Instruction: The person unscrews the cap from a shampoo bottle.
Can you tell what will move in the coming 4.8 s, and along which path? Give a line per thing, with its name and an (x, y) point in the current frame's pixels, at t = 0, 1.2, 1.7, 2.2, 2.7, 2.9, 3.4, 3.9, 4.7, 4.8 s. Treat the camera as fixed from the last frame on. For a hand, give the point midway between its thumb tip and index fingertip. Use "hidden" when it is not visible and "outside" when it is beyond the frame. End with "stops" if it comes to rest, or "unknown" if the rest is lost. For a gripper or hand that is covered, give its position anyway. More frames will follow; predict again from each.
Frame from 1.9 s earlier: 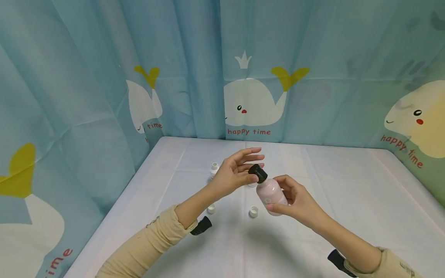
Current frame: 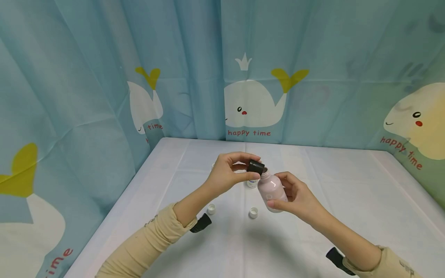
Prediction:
pink shampoo bottle: (272, 192) (277, 195) (281, 193) (288, 191) (293, 187) (295, 186) (296, 183) stops
black bottle cap: (256, 168) (261, 180) (263, 183) (269, 193) (279, 207) (283, 214) (289, 218) (303, 224) (305, 221) (305, 221)
left hand: (260, 168) (264, 182) (264, 184) (270, 195) (281, 210) (285, 217) (291, 221) (305, 226) stops
right hand: (269, 192) (272, 194) (277, 191) (283, 191) (291, 186) (292, 185) (294, 183) (297, 179) stops

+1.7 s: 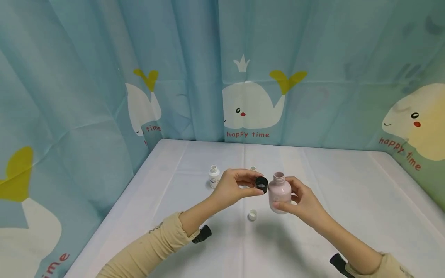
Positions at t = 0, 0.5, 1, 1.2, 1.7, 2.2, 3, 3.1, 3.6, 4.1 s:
pink shampoo bottle: (280, 195) (287, 193) (292, 189) (294, 187) (295, 184) (296, 181) stops
black bottle cap: (261, 185) (268, 195) (278, 209) (283, 216) (288, 220) (302, 226) (305, 222) (305, 222) (303, 220) (302, 219)
left hand: (263, 186) (269, 197) (280, 212) (284, 219) (290, 223) (304, 227) (307, 226) (307, 225) (304, 224) (304, 223)
right hand: (276, 193) (282, 192) (290, 188) (291, 186) (293, 185) (296, 181) stops

